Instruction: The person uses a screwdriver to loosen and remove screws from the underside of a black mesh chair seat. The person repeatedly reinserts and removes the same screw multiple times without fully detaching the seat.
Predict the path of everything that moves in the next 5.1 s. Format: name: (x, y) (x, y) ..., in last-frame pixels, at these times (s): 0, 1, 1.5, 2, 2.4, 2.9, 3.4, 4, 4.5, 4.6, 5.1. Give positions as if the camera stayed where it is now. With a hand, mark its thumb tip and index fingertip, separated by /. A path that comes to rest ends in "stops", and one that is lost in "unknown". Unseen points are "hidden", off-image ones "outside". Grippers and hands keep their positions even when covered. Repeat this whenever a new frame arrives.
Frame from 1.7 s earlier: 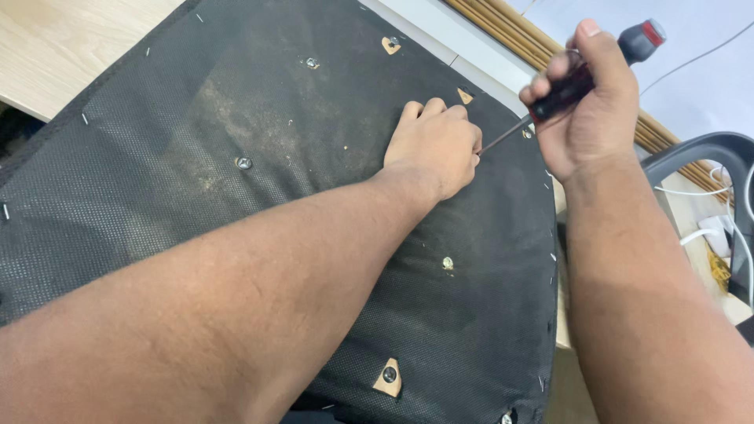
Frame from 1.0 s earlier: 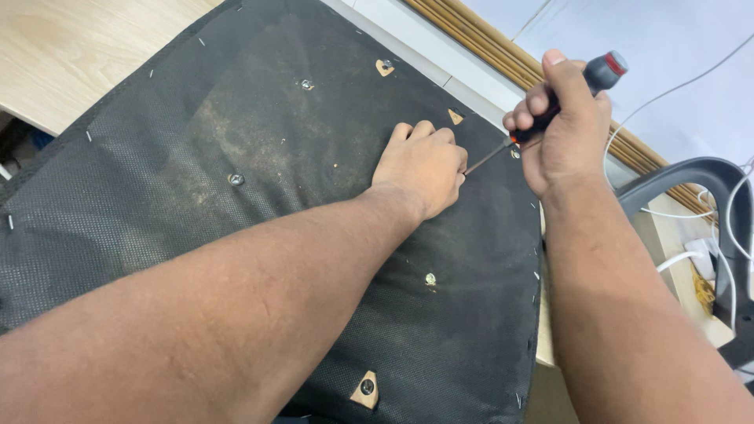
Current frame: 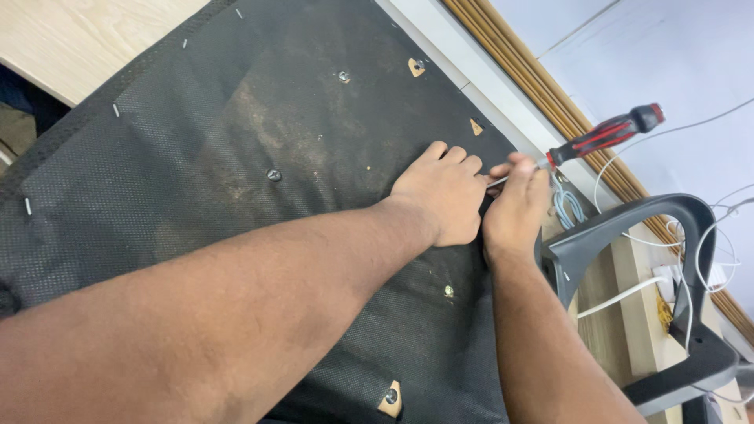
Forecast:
red and black screwdriver: (574, 150) (561, 138) (562, 138) (566, 141) (564, 144) (562, 146) (573, 161) stops
left hand: (471, 209)/(470, 189) (475, 209)/(469, 191) (476, 208)/(470, 190) (476, 208)/(471, 192) (474, 210)/(470, 192) (476, 210)/(478, 189) (477, 203)/(481, 188) (476, 194)/(474, 183) stops
right hand: (529, 156)/(512, 155) (504, 168)/(500, 163) (506, 166)/(503, 163) (507, 172)/(505, 167) (505, 173)/(505, 166) (509, 173)/(508, 165) (506, 172)/(507, 163) stops

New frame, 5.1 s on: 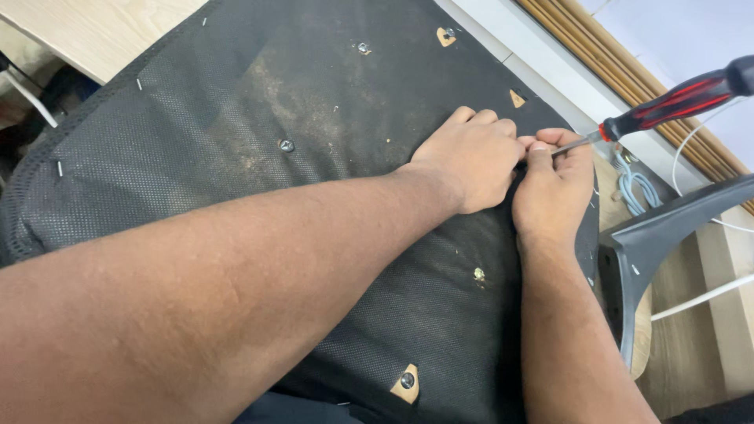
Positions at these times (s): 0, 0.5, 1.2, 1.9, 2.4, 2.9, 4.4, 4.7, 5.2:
red and black screwdriver: (630, 122) (629, 120) (646, 129) (642, 105) (640, 97) (642, 100) (609, 92) (623, 95) (619, 78)
left hand: (507, 165)/(506, 159) (502, 166)/(505, 156) (529, 170)/(521, 168) (529, 178)/(522, 167) (530, 175)/(521, 163) (531, 174)/(519, 162) (533, 163)/(513, 145) (530, 169)/(521, 149) (530, 164)/(519, 148)
right hand: (539, 142)/(543, 133) (540, 141)/(542, 133) (546, 148)/(546, 141) (698, 22)/(668, 80) outside/(708, 19) (700, 45)/(725, 42) (553, 121)/(559, 125) (564, 123)/(564, 122) (565, 116)/(557, 112)

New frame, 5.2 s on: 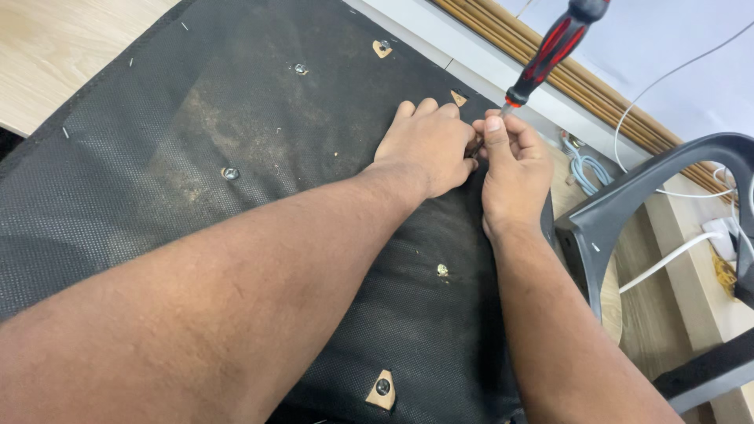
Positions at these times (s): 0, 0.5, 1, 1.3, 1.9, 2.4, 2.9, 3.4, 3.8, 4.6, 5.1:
red and black screwdriver: (529, 81) (551, 81) (551, 78) (552, 81) (552, 82) (555, 89) (547, 99) (542, 95) (549, 96) (530, 81) (542, 91)
left hand: (473, 165)/(463, 152) (487, 149)/(470, 132) (476, 159)/(465, 158) (477, 156)/(461, 148) (470, 158)/(470, 144) (475, 158)/(462, 151) (470, 169)/(458, 154) (459, 166)/(458, 154) (466, 185)/(459, 150) (462, 180)/(456, 153) (465, 174)/(462, 142)
right hand: (493, 119)/(487, 116) (497, 115)/(490, 113) (492, 120)/(496, 108) (498, 120)/(497, 104) (496, 123)/(509, 105) (498, 127)/(499, 121) (493, 130)/(501, 130) (490, 130)/(493, 125) (496, 134)/(497, 121) (479, 137)/(487, 127) (484, 136)/(489, 126)

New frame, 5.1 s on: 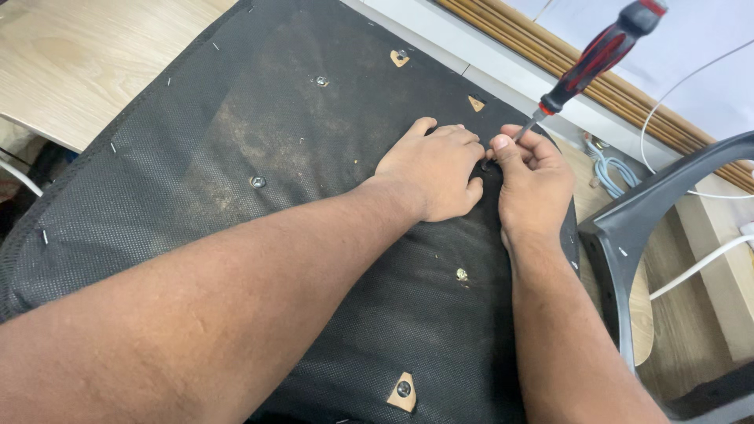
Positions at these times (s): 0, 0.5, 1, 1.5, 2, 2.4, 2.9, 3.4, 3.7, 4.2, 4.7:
red and black screwdriver: (562, 92) (570, 104) (578, 103) (575, 107) (569, 93) (587, 108) (583, 100) (584, 99) (585, 104) (577, 92) (581, 89)
left hand: (478, 181)/(476, 146) (477, 182)/(475, 147) (475, 181)/(472, 162) (475, 178)/(474, 158) (478, 177)/(479, 151) (479, 177)/(478, 154) stops
right hand: (500, 140)/(505, 130) (502, 140)/(508, 128) (515, 142)/(514, 125) (506, 144)/(512, 130) (512, 139)/(514, 127) (513, 139)/(525, 125) (518, 141)/(519, 127) (517, 140)/(526, 127) (511, 136)/(521, 127) (509, 142)/(518, 127) (511, 141)/(514, 127)

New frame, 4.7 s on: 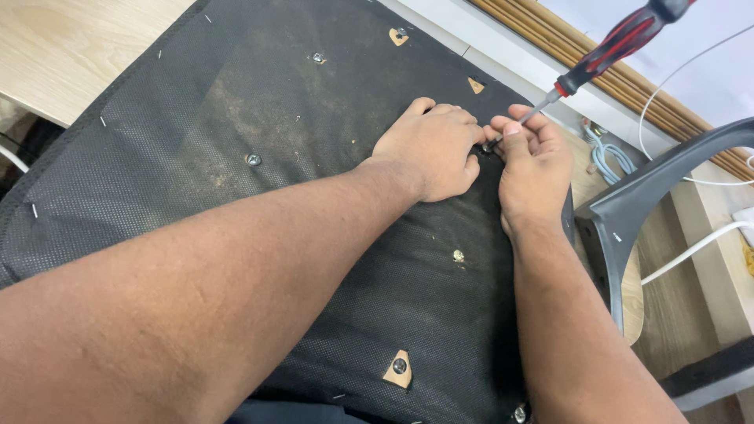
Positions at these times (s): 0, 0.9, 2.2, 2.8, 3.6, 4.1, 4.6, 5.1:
red and black screwdriver: (581, 73) (593, 90) (594, 97) (563, 67) (569, 70) (564, 68) (562, 68) (571, 67)
right hand: (510, 126)/(513, 113) (514, 122)/(523, 102) (514, 127)/(528, 110) (501, 122)/(512, 112) (505, 121)/(503, 113) (500, 121)/(500, 113) (498, 123)/(504, 114) (506, 123)/(508, 114)

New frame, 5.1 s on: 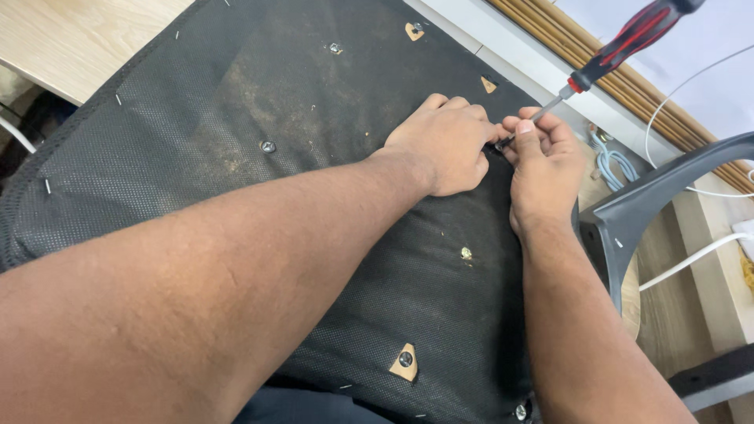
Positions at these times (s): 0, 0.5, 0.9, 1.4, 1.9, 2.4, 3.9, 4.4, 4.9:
red and black screwdriver: (591, 71) (593, 77) (590, 72) (602, 81) (597, 75) (603, 78) (571, 65) (497, 113) (500, 125)
black screw: (500, 145) (499, 148) (501, 145) (500, 147) (500, 146) (498, 145) hidden (449, 192) (449, 192)
left hand: (481, 157)/(489, 137) (481, 159)/(481, 142) (482, 159)/(490, 140) (482, 158)/(483, 140) (480, 156)/(481, 139) (482, 154)/(483, 145) (511, 105)/(495, 87) (470, 141)/(473, 115) (463, 135)/(461, 123)
right hand: (522, 124)/(524, 115) (521, 122)/(523, 111) (521, 125)/(521, 113) (525, 122)/(525, 114) (520, 118)/(521, 110) (523, 123)/(531, 113) (509, 122)/(512, 105) (491, 144)/(506, 141) (491, 145)/(507, 135)

